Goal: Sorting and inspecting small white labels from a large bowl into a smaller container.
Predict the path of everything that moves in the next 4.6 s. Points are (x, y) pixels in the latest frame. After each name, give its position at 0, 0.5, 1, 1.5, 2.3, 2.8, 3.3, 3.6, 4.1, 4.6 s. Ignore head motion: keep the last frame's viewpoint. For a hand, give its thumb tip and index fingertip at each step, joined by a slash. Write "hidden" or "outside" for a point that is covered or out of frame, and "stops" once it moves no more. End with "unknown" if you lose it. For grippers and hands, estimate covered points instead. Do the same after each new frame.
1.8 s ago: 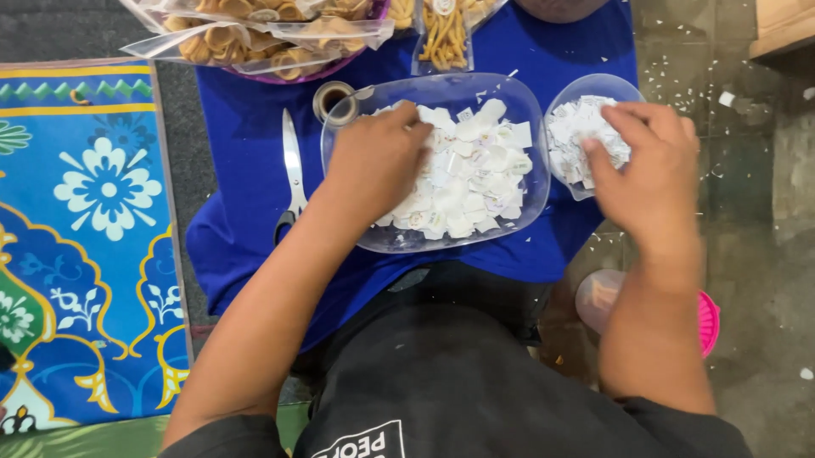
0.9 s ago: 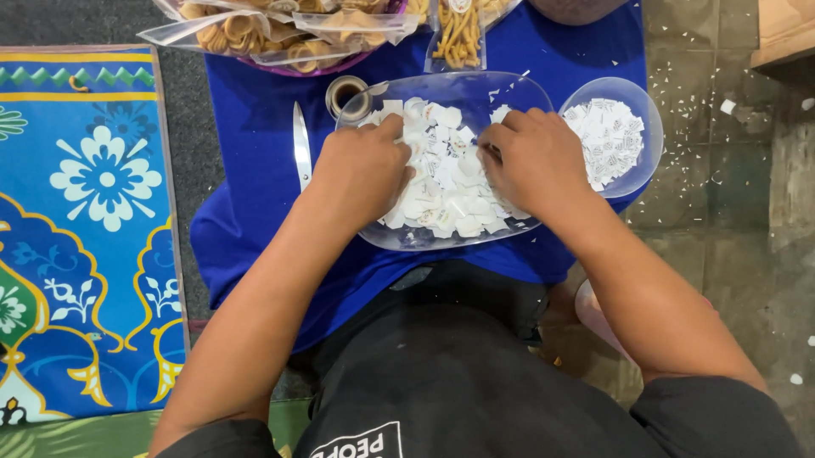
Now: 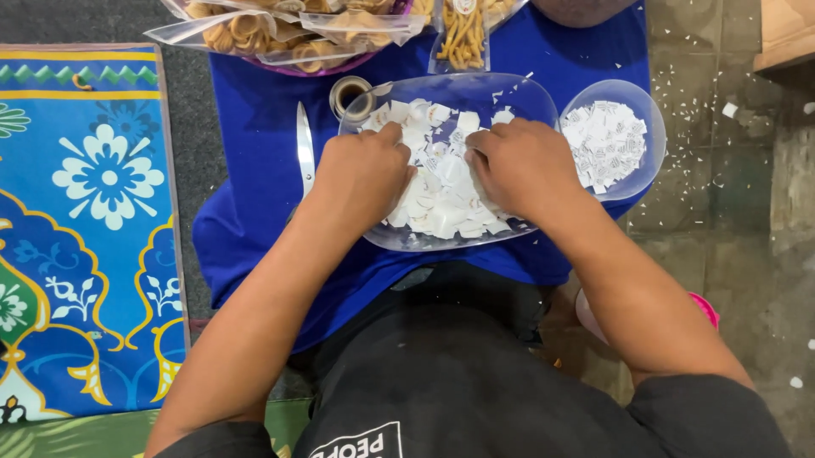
left hand: (403, 172)/(392, 166) (404, 169)/(391, 163) (420, 159)/(415, 156) (416, 169)/(419, 156) (418, 144)/(417, 145) (419, 132)/(415, 137) (416, 128)/(416, 134) (424, 133)/(426, 140) (449, 145)/(454, 154) (421, 124)/(461, 100)
right hand: (473, 156)/(470, 146) (468, 149)/(460, 136) (470, 154)/(468, 138) (470, 161)/(472, 147) (482, 167)/(473, 141) (446, 169)/(451, 133) (466, 160)/(464, 143) (479, 150)/(477, 133) (471, 140)/(467, 129) (459, 148)/(457, 127)

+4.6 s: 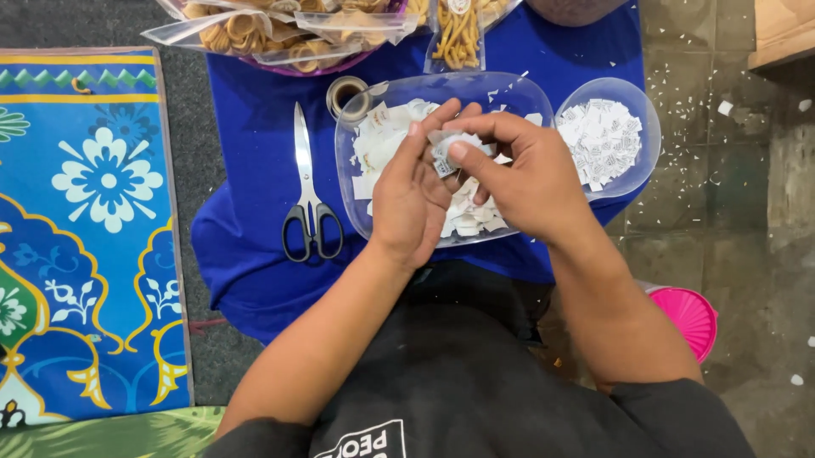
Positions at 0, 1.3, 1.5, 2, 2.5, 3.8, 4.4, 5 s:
bunch of small white paper labels: (451, 151) (438, 158) (429, 163) (435, 159) (437, 159) (439, 172) (433, 172) (428, 167)
left hand: (415, 125)/(454, 101) (393, 141)/(438, 106) (385, 139)/(429, 104) (382, 139)/(436, 104) (377, 136)/(438, 104) (393, 140)/(447, 113) (383, 133)/(442, 101) (365, 134)/(430, 100)
right hand: (452, 148)/(450, 127) (451, 201)/(442, 198) (474, 167)/(472, 152) (436, 197)/(431, 177) (458, 168)/(454, 157) (456, 144)/(454, 116) (475, 159)/(478, 114) (445, 207)/(440, 199)

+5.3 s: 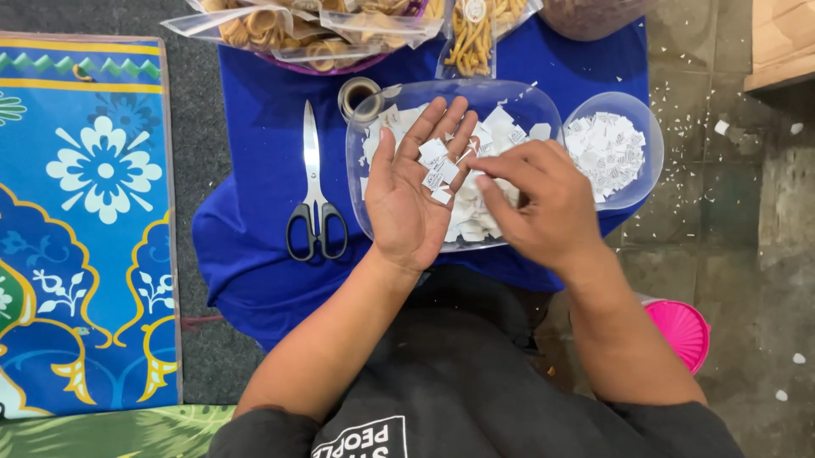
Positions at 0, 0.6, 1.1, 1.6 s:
bunch of small white paper labels: (438, 168) (445, 177) (444, 178) (446, 190)
left hand: (380, 132)/(441, 101) (389, 139)/(452, 111) (385, 139)/(451, 112) (396, 140)/(464, 113)
right hand: (477, 177)/(471, 159) (474, 162)/(469, 161) (480, 163)/(468, 140) (448, 181)/(444, 160)

